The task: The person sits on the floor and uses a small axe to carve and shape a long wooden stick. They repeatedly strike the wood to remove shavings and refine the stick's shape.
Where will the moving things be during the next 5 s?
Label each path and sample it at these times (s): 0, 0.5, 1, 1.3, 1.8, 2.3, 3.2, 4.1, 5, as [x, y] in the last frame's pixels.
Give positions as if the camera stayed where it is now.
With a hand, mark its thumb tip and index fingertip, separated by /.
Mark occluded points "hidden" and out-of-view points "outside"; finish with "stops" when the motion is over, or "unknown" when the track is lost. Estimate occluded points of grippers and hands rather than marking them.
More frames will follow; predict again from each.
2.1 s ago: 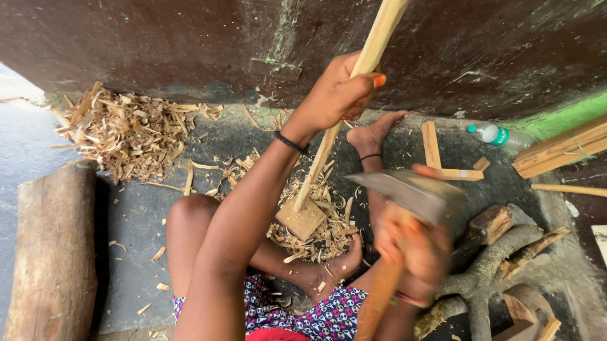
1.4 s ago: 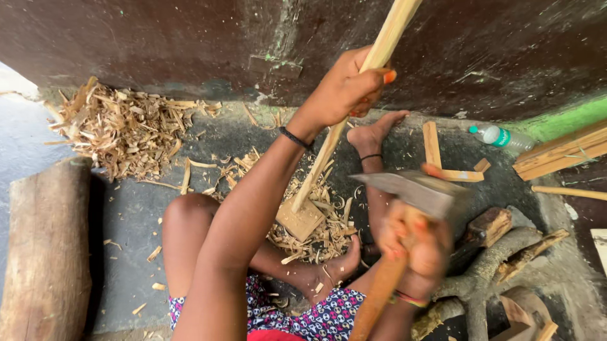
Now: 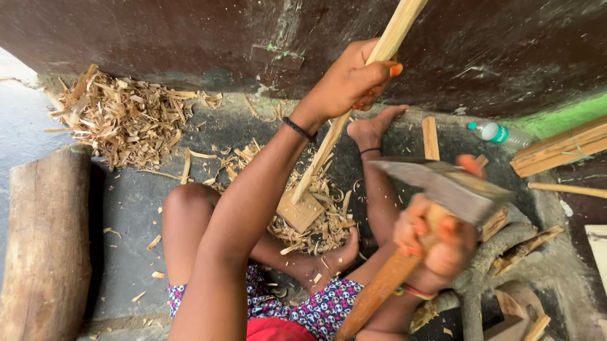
long pale wooden stick: [341, 120] [345, 115] [340, 114] [347, 121] [343, 117] [344, 120] [305, 106] [328, 136] [360, 145]
small axe with wooden handle: [408, 254] [375, 235] [340, 229] [394, 245] [353, 231] [338, 231] [326, 246] [356, 251] [422, 267]
left hand: [389, 71]/[390, 74] [392, 65]/[396, 68] [385, 61]/[386, 65] [396, 73]/[395, 76] [385, 65]/[385, 70] [388, 66]/[393, 69] [332, 59]/[328, 66] [373, 78]/[367, 77] [437, 90]/[445, 74]
right hand: [440, 218]/[451, 160] [387, 191]/[394, 159] [337, 179]/[346, 152] [414, 203]/[427, 154] [350, 183]/[360, 155] [327, 187]/[340, 174] [314, 199]/[317, 191] [349, 195]/[353, 179] [448, 225]/[469, 169]

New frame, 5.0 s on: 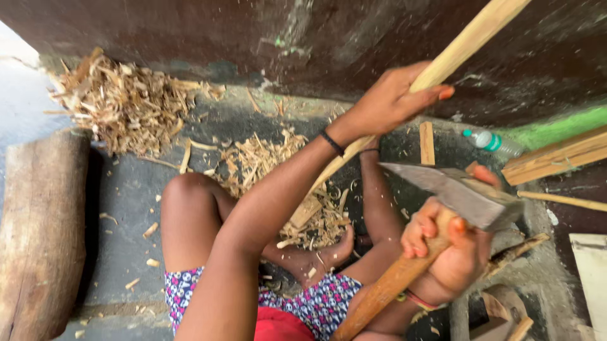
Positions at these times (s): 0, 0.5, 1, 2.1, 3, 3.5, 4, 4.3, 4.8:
long pale wooden stick: [362, 142] [356, 139] [349, 127] [345, 127] [343, 121] [342, 136] [343, 138] [346, 135] [353, 150]
small axe with wooden handle: [419, 258] [364, 235] [346, 228] [389, 241] [347, 224] [397, 246] [359, 239] [390, 250] [391, 252]
left hand: [439, 92]/[446, 77] [424, 86]/[427, 79] [412, 68]/[409, 71] [401, 71]/[402, 69] [401, 57]/[405, 50] [402, 73]/[407, 55] [412, 76]/[415, 60] [413, 74]/[418, 56] [422, 93]/[426, 77]
right hand: [446, 217]/[466, 166] [371, 181]/[372, 170] [348, 173]/[344, 175] [403, 191]/[420, 151] [357, 175]/[363, 157] [411, 197]/[430, 155] [364, 183]/[377, 155] [400, 199]/[418, 162] [402, 199]/[418, 169]

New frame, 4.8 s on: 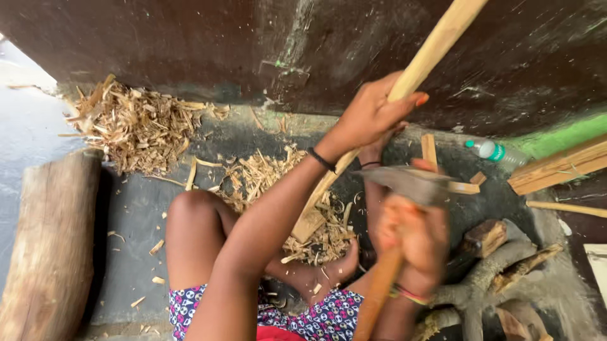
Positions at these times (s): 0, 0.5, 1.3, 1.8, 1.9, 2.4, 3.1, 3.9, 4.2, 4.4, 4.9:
long pale wooden stick: [352, 154] [349, 154] [340, 145] [337, 136] [337, 135] [351, 150] [350, 153] [344, 131] [337, 134] [338, 138] [344, 142]
small axe with wooden handle: [392, 254] [357, 239] [356, 251] [339, 238] [338, 236] [357, 247] [371, 253] [342, 235] [374, 246] [376, 255] [385, 253]
left hand: [417, 98]/[420, 82] [418, 98]/[423, 81] [389, 89]/[392, 83] [386, 75]/[387, 72] [386, 74]/[387, 72] [414, 88]/[415, 70] [421, 95]/[424, 79] [395, 71]/[398, 66] [382, 74]/[387, 71] [390, 79]/[396, 69] [402, 83]/[406, 71]
right hand: [401, 201]/[416, 171] [355, 186]/[355, 180] [354, 199]/[356, 194] [342, 187]/[351, 160] [335, 184]/[345, 157] [357, 190]/[360, 179] [367, 193]/[378, 195] [343, 186]/[350, 167] [376, 195]/[390, 159] [375, 205]/[390, 169] [391, 200]/[408, 163]

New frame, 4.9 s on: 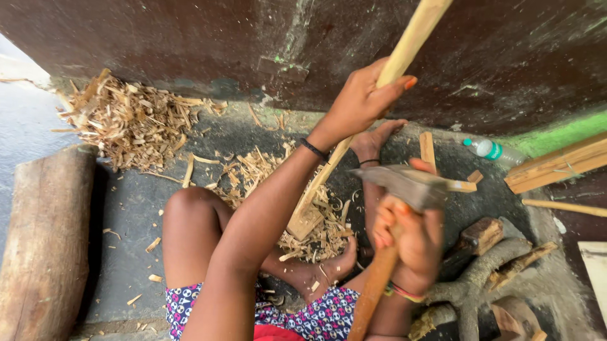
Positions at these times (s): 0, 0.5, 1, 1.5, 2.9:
long pale wooden stick: [345, 143] [353, 153] [361, 153] [346, 136] [346, 144]
small axe with wooden handle: [387, 254] [358, 245] [345, 249] [381, 256] [368, 255]
left hand: [404, 85]/[408, 72] [421, 96]/[428, 80] [429, 99]/[433, 87] [404, 79]/[407, 76] [406, 84]/[410, 77]
right hand: [394, 201]/[410, 164] [357, 192]/[366, 167] [345, 199]/[348, 194] [388, 205]/[399, 172] [369, 199]/[380, 168]

